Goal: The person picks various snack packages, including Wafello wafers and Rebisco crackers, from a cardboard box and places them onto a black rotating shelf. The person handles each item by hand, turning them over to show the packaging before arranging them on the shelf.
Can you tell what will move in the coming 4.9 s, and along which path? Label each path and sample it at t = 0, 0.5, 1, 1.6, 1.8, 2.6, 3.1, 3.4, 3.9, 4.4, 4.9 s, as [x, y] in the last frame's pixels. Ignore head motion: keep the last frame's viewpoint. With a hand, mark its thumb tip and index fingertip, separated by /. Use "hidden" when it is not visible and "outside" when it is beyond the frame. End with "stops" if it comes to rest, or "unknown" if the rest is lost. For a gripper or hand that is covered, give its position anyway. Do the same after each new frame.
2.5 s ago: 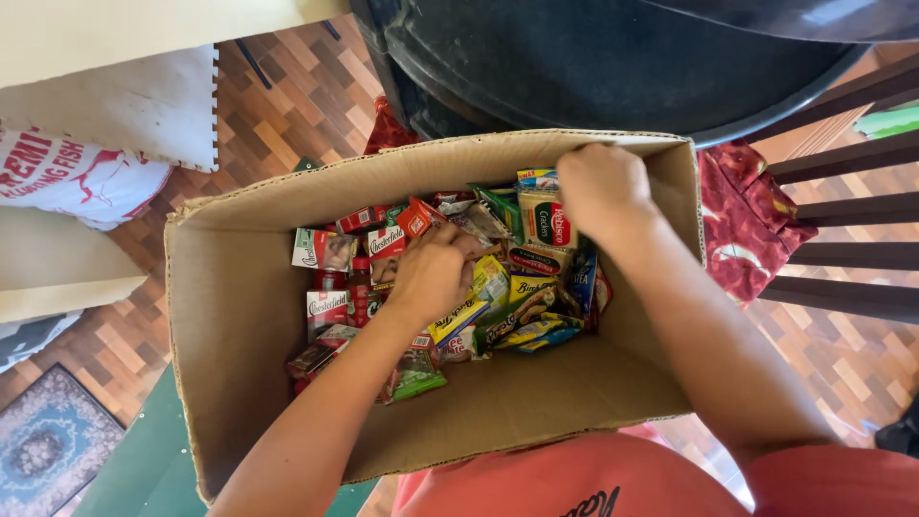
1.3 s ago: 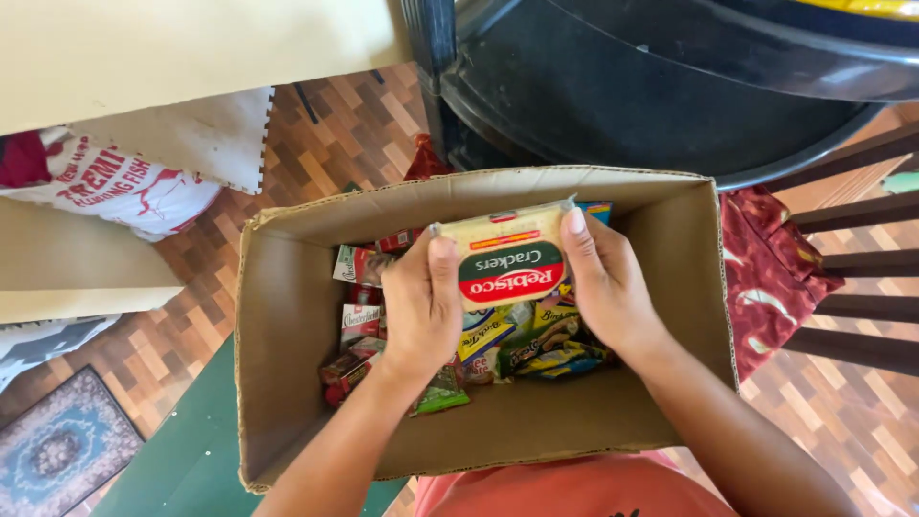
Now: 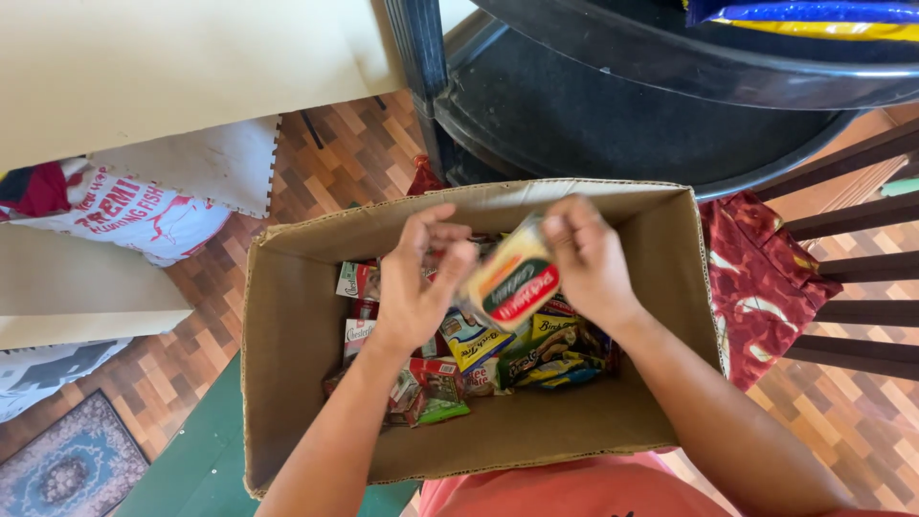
Rebisco crackers pack: [513, 280] [485, 254] [480, 276] [489, 262] [497, 266] [499, 269] [502, 259] stops
left hand: [449, 238]/[453, 217] [486, 255]/[472, 237] [443, 216]/[449, 233] [408, 228]/[426, 245] [432, 227]/[431, 249] [421, 224]/[432, 250] [431, 233]/[444, 248] [440, 234]/[446, 242] [472, 244]/[472, 254] [436, 227]/[477, 237] [444, 236]/[468, 237]
right hand: [550, 219]/[550, 229] [498, 277]/[494, 231] [493, 310]/[480, 274] [551, 227]/[520, 237] [557, 223]/[540, 248] [557, 225]/[535, 245] [564, 219]/[537, 235] [568, 217]/[543, 237] [571, 216]/[538, 234] [561, 223]/[541, 234] [567, 217]/[542, 236]

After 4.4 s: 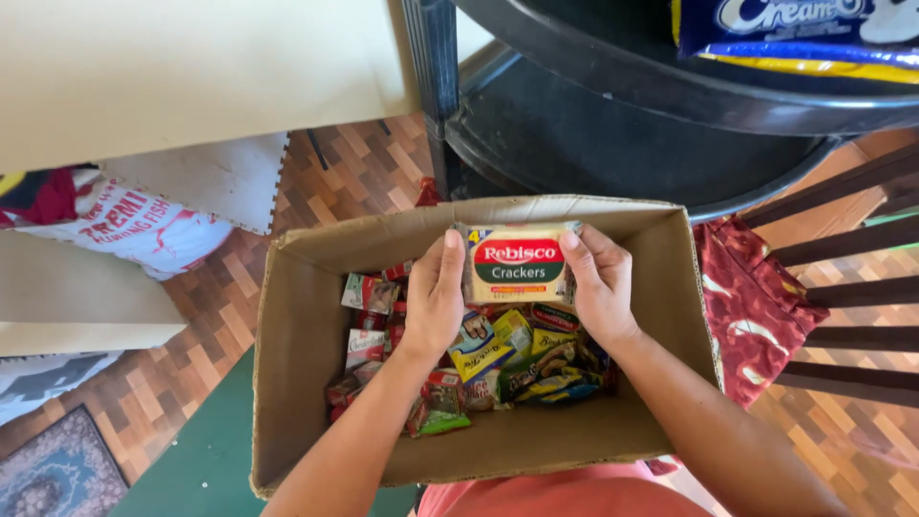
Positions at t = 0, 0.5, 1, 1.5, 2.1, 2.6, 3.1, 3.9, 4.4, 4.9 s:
Rebisco crackers pack: [517, 264] [516, 265] [518, 263] [527, 237] [572, 186] [585, 65] outside outside outside outside
left hand: [450, 235]/[487, 246] [458, 243]/[480, 245] [481, 240]/[477, 230] [485, 256]/[469, 216] [501, 204]/[487, 166] [577, 177]/[534, 90] [556, 65]/outside [499, 10]/outside [518, 48]/outside [518, 64]/outside
right hand: [568, 236]/[548, 246] [574, 229]/[549, 248] [578, 225]/[548, 240] [559, 230]/[561, 199] [646, 199]/[647, 178] [626, 111]/[652, 56] [574, 7]/outside outside outside outside

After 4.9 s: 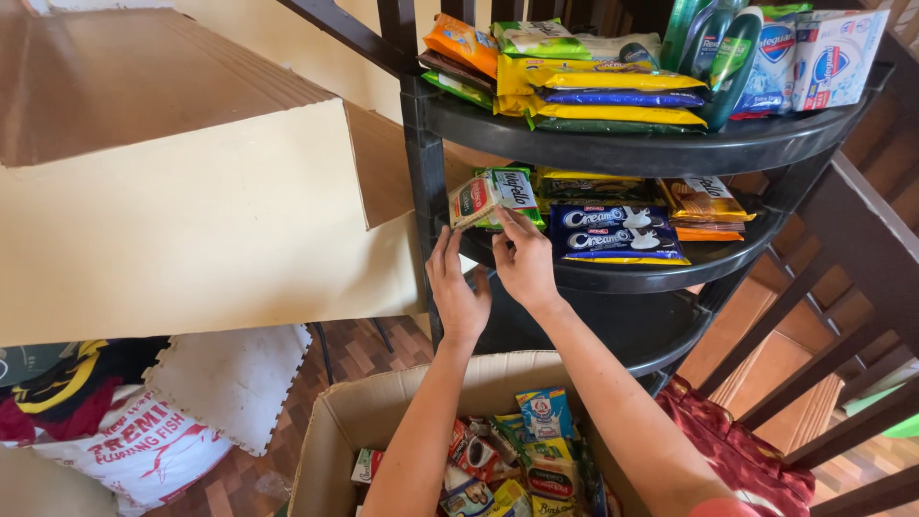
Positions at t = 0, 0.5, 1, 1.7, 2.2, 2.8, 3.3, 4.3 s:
Rebisco crackers pack: [550, 480] [550, 480] [550, 480] [550, 480] [550, 480] [531, 463] [511, 446] [472, 420]
left hand: [476, 269]/[455, 230] [474, 254]/[456, 222] [471, 261]/[450, 232] [480, 470]/[479, 461] [481, 491]/[486, 473] [475, 465]/[477, 455] [459, 409]/[457, 408] [425, 398]/[436, 417]
right hand: [499, 236]/[495, 206] [496, 241]/[495, 205] [511, 234]/[510, 199] [518, 441]/[523, 439] [549, 449]/[550, 449] [545, 465]/[547, 467] [527, 447]/[511, 435] [507, 385]/[492, 402]

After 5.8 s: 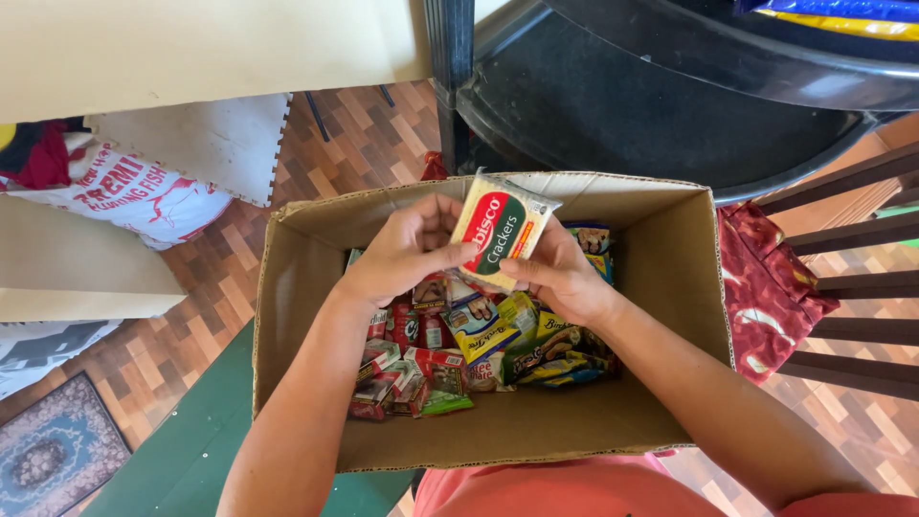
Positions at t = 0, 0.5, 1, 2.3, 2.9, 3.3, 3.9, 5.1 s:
Rebisco crackers pack: [500, 234] [485, 256] [490, 242] [491, 242] [492, 246] [503, 239] [516, 204] outside
left hand: [470, 251]/[469, 225] [468, 238]/[468, 197] [455, 240]/[444, 228] [420, 195]/[443, 227] [422, 198]/[435, 229] [449, 202]/[439, 212] [455, 202]/[440, 176] outside
right hand: [507, 264]/[504, 206] [510, 250]/[501, 225] [515, 237]/[506, 215] [523, 237]/[502, 208] [525, 243]/[508, 208] [534, 233]/[523, 207] [561, 207]/[554, 171] outside

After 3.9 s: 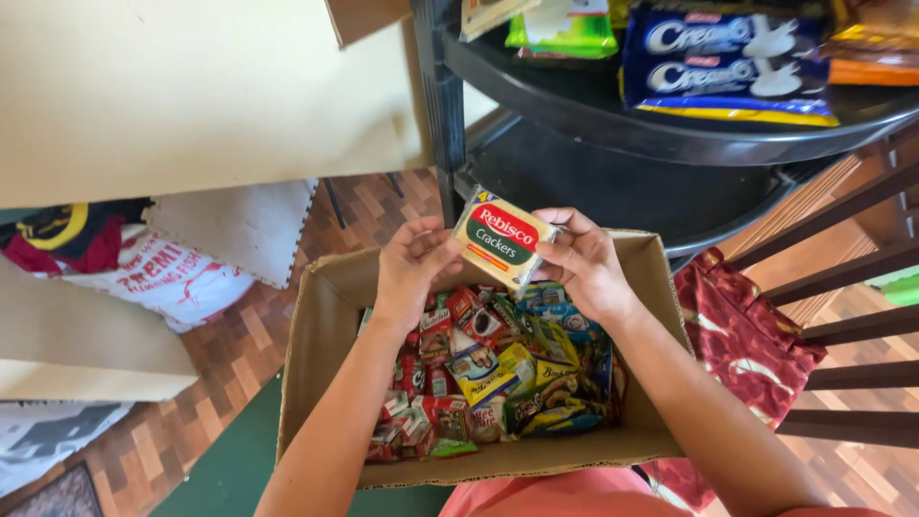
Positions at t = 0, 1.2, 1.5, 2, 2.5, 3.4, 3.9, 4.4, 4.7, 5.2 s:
Rebisco crackers pack: [503, 238] outside outside outside outside outside outside [491, 14] [491, 14] hidden
left hand: [455, 245]/[442, 224] [496, 66]/[469, 50] [506, 70]/[489, 51] [506, 80]/[479, 52] [483, 46]/[425, 13] [481, 72]/[460, 7] [488, 68]/[461, 8] [493, 236]/[483, 192] [504, 345]/[507, 321] [496, 366]/[510, 352]
right hand: [544, 244]/[537, 215] [532, 30]/[559, 2] [524, 15]/outside [527, 40]/outside [526, 38]/outside [508, 49]/outside [511, 48]/outside [525, 224]/[509, 203] [529, 342]/[516, 321] [547, 337]/[550, 328]

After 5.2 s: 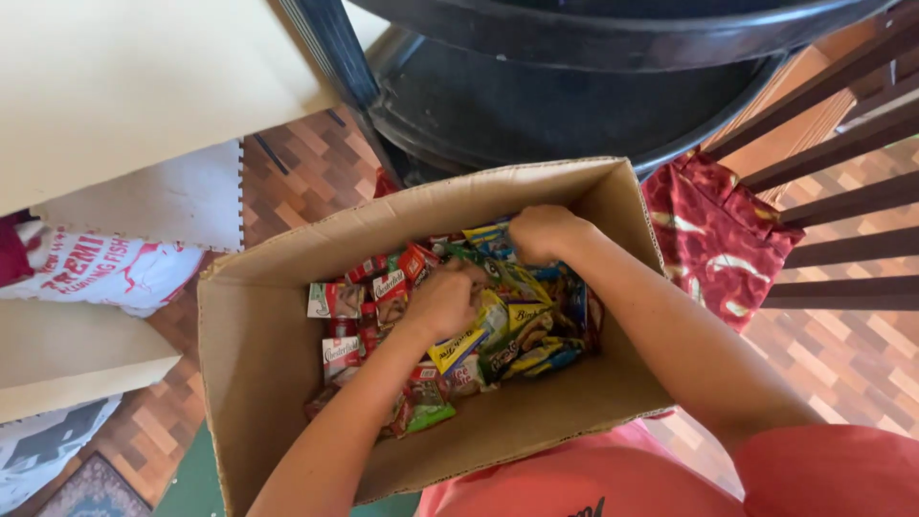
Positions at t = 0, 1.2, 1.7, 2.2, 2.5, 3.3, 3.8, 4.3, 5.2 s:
green Presto biscuit pack: [515, 345] hidden [447, 261] [414, 262] [442, 289] [424, 330] [412, 335] [403, 321] [407, 330]
left hand: [474, 300]/[487, 283] [503, 368]/[485, 340] [431, 277]/[422, 267] [379, 230]/[376, 249] [432, 269]/[424, 266] [406, 363]/[415, 331] [388, 351]/[410, 326] [366, 343]/[371, 326] [368, 352]/[385, 330]
right hand: [527, 260]/[529, 249] [533, 337]/[517, 320] [482, 280]/[482, 273] [444, 220]/[479, 227] [461, 247]/[482, 249] [469, 299]/[472, 303] [473, 337]/[470, 320] [460, 334]/[449, 320] [447, 337]/[432, 320]

